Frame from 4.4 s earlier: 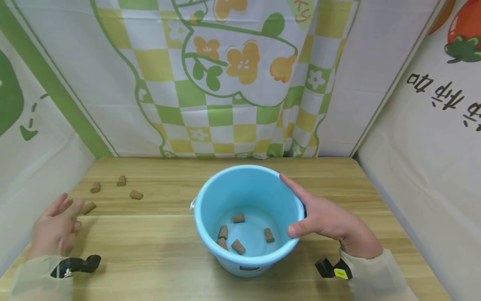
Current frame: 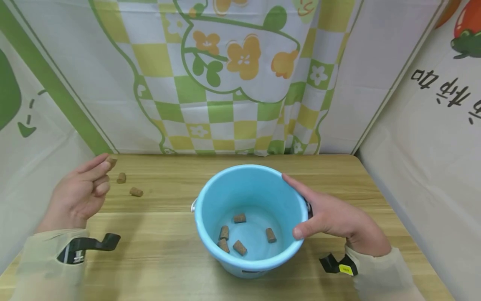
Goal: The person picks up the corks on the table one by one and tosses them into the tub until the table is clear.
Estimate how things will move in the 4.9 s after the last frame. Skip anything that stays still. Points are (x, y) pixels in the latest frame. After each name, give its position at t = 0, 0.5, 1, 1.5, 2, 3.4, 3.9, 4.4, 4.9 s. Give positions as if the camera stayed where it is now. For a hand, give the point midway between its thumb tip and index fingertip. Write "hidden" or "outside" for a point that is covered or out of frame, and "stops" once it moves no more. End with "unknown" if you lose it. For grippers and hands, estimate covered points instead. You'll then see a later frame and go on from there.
brown cork: (111, 162) (156, 171) (203, 184) (217, 191) (222, 193) (242, 229) stops
left hand: (107, 159) (151, 167) (200, 183) (215, 189) (220, 191) (135, 146) (111, 150) (117, 175) (121, 187)

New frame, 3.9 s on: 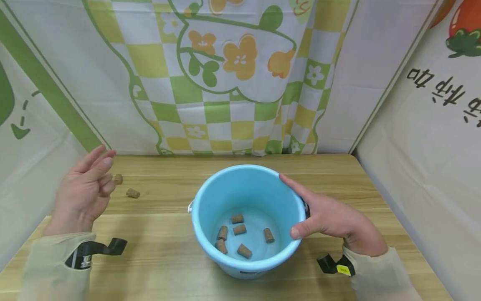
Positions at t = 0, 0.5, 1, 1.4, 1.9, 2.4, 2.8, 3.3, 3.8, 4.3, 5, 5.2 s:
brown cork: (133, 193) (133, 193) (133, 193) (133, 193) (135, 194) (135, 193) (136, 193) (141, 193) (151, 193) (160, 184) (179, 173) (183, 173)
left hand: (106, 151) (113, 176) (117, 189) (125, 187) (132, 187) (134, 188) (133, 187) (137, 188) (147, 187) (156, 180) (175, 170) (180, 169)

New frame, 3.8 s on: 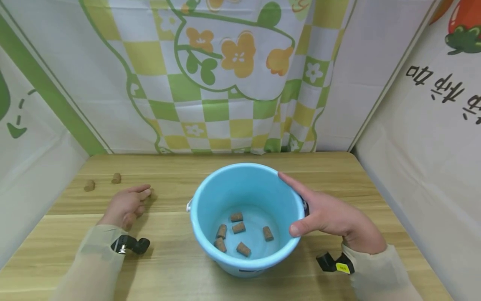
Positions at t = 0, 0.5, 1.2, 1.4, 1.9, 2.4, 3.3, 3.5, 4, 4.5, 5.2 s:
brown cork: (150, 191) (158, 183) (176, 172) (181, 172) (198, 178) (210, 183) (232, 194) (228, 222) stops
left hand: (146, 186) (154, 178) (173, 168) (178, 167) (194, 174) (207, 181) (228, 191) (229, 188) (218, 179) (190, 159) (114, 140)

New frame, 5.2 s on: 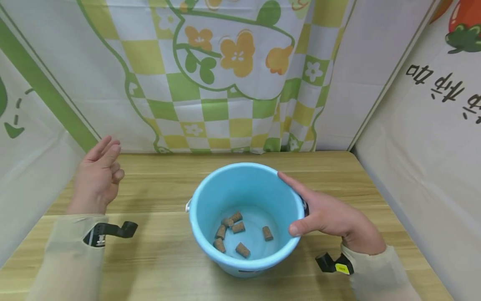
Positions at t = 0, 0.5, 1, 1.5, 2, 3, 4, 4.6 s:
brown cork: (115, 178) (115, 178) (115, 178) (115, 178) (115, 177) hidden (146, 184) (159, 176)
left hand: (112, 139) (100, 159) (106, 183) (109, 177) (111, 173) unknown

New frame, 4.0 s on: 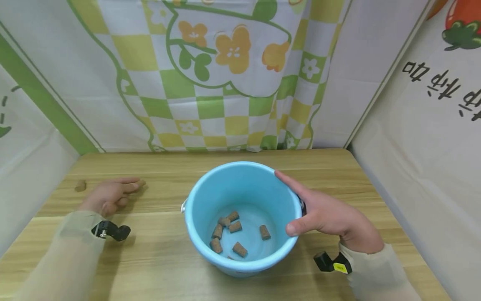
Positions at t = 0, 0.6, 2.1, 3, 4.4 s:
brown cork: (140, 184) (153, 176) (195, 173) (219, 190) (241, 237)
left hand: (136, 181) (148, 173) (190, 171) (215, 190) (199, 178)

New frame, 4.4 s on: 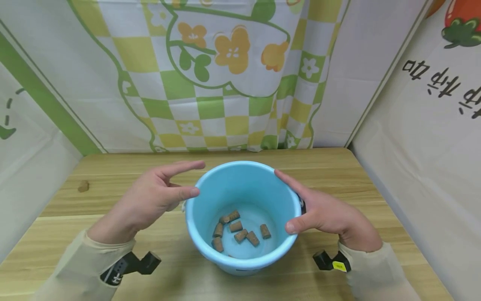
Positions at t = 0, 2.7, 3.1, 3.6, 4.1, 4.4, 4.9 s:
brown cork: (83, 186) (83, 186) (87, 183) (92, 184) (96, 184) (99, 185) (113, 191)

